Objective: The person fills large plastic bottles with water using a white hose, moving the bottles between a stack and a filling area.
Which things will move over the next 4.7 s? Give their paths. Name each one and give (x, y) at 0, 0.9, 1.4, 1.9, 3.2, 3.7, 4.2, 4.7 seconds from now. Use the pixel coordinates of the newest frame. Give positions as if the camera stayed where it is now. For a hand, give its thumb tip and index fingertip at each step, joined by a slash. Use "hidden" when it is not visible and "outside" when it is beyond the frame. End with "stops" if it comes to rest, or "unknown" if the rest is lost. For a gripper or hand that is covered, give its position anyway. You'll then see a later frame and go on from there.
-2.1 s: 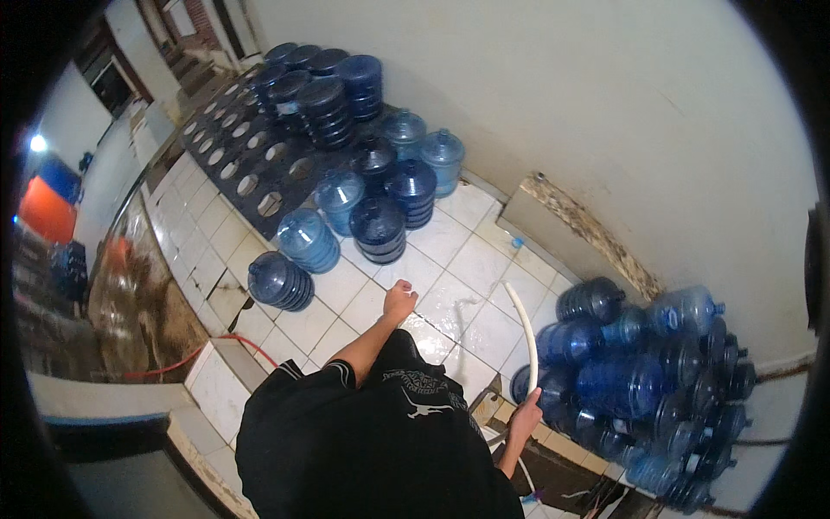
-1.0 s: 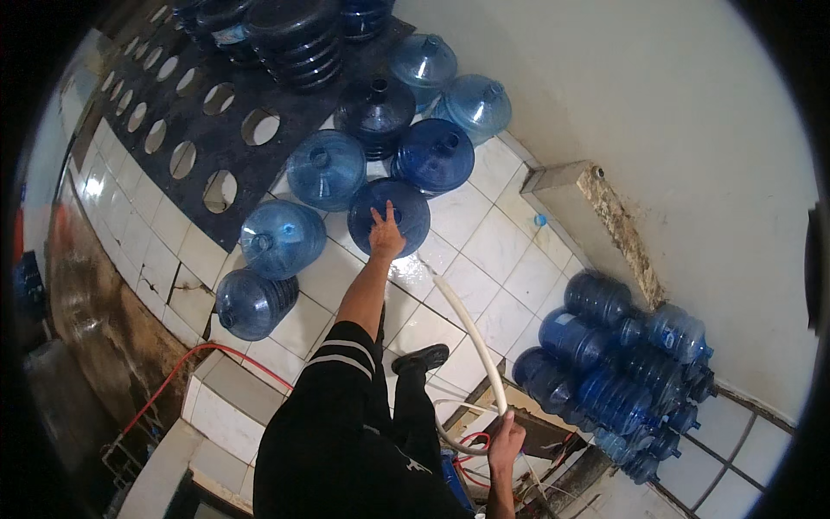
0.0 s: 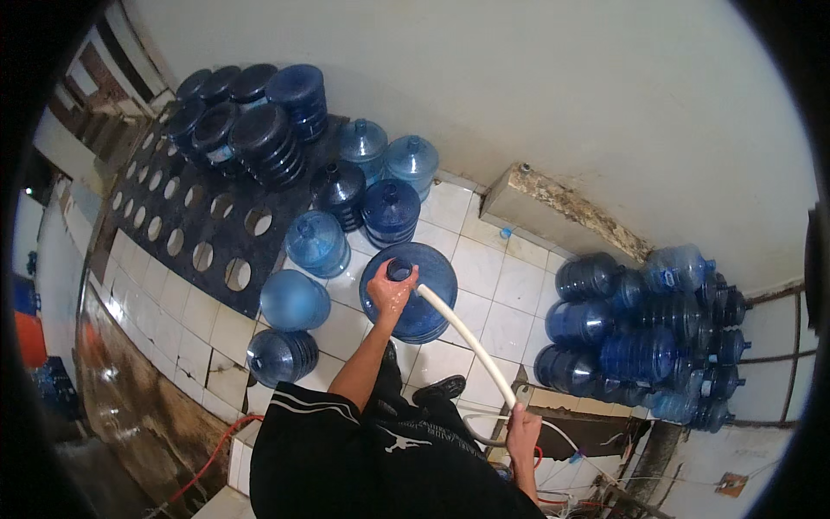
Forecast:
white hose: (477, 348) (558, 365) (581, 375) (609, 399) (558, 373) (534, 372) (587, 368) (586, 424)
dark gray-blue water bottle: (410, 293) (484, 315) (510, 312) (540, 294) (474, 295) (470, 304) (514, 302) (602, 283)
left hand: (414, 270)/(395, 264) (550, 294)/(537, 278) (506, 234)/(499, 228) (469, 204)/(472, 206) (536, 294)/(534, 272) (520, 288)/(508, 270) (574, 285)/(561, 262) (652, 261)/(638, 243)
right hand: (518, 405)/(514, 430) (573, 432)/(554, 452) (579, 446)/(556, 463) (587, 464)/(560, 473) (553, 444)/(531, 461) (536, 428)/(516, 444) (574, 419)/(551, 435) (564, 455)/(539, 458)

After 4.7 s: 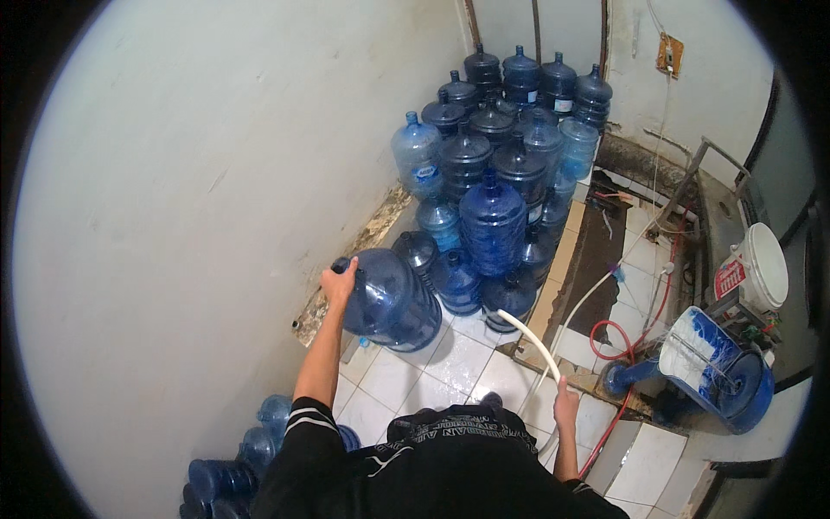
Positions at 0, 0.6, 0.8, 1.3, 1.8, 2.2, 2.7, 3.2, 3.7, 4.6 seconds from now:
white hose: (537, 343) (584, 376) (586, 387) (569, 377) (564, 379) (559, 356) (536, 281) (460, 280) (388, 357) (325, 420)
dark gray-blue water bottle: (389, 300) (408, 202) (415, 195) (433, 204) stops
left hand: (355, 259)/(339, 270) (386, 158)/(371, 166) (400, 153)/(387, 159) (427, 162)/(412, 163) (435, 167)/(421, 166) (438, 167)/(421, 160) (404, 260)/(390, 252) (376, 378)/(367, 380) (418, 499)/(416, 505) (310, 451)/(297, 460)
right hand: (563, 378)/(558, 405) (581, 418)/(560, 437) (574, 428)/(551, 447) (547, 420)/(520, 439) (535, 422)/(507, 439) (535, 400)/(508, 418) (551, 322)/(541, 350) (514, 281)/(530, 307) (434, 331)/(463, 335) (337, 408)/(356, 412)

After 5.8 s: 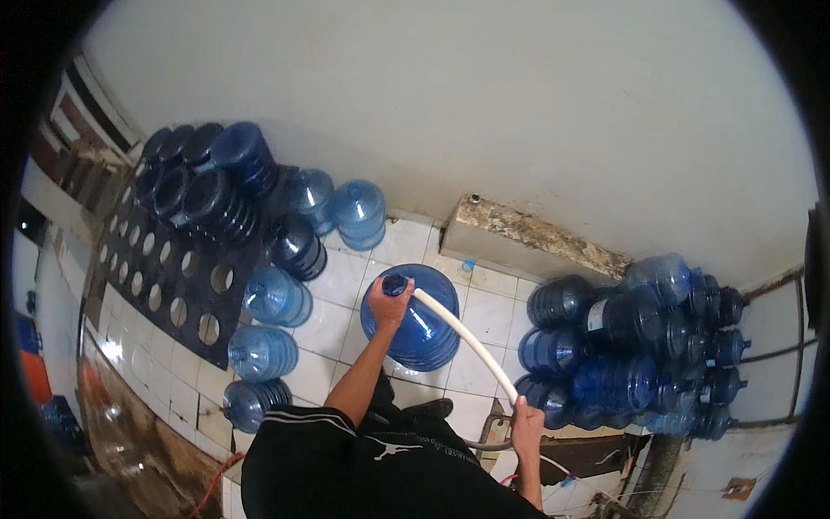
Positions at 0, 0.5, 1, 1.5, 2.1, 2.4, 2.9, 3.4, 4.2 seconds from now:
white hose: (475, 343) (562, 358) (559, 354) (547, 373) (580, 391) (600, 369) (571, 392) (559, 356) (603, 374)
deep blue water bottle: (414, 317) (484, 315) (486, 319) (486, 305) (511, 285) (507, 281) (486, 259) (492, 282) (566, 288)
left hand: (412, 281)/(396, 279) (532, 311)/(524, 296) (522, 277)/(510, 271) (487, 235)/(480, 233) (421, 204)/(424, 206) (416, 194)/(417, 196) (416, 171)/(416, 174) (549, 261)/(543, 244) (615, 251)/(601, 235)
right hand: (521, 396)/(519, 423) (583, 426)/(570, 449) (575, 427)/(558, 449) (552, 446)/(531, 465) (567, 465)/(537, 477) (587, 438)/(558, 453) (557, 456)/(529, 470) (554, 432)/(530, 454) (588, 422)/(564, 434)

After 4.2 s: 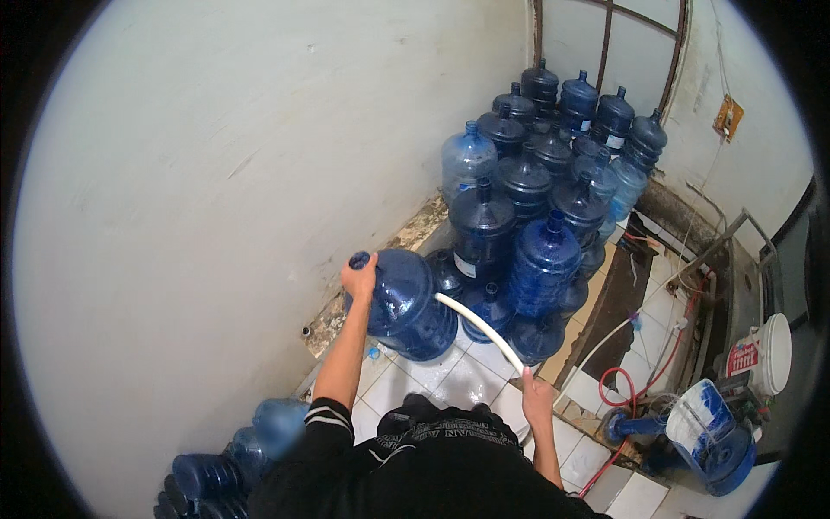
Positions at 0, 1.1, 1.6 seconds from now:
white hose: (488, 330) (542, 385) (540, 383)
deep blue water bottle: (405, 305) (420, 185) (424, 188)
left hand: (375, 255)/(357, 260) (425, 158)/(413, 158) (434, 167)/(417, 163)
right hand: (527, 371)/(528, 395) (529, 426)/(508, 445) (524, 424)/(502, 443)

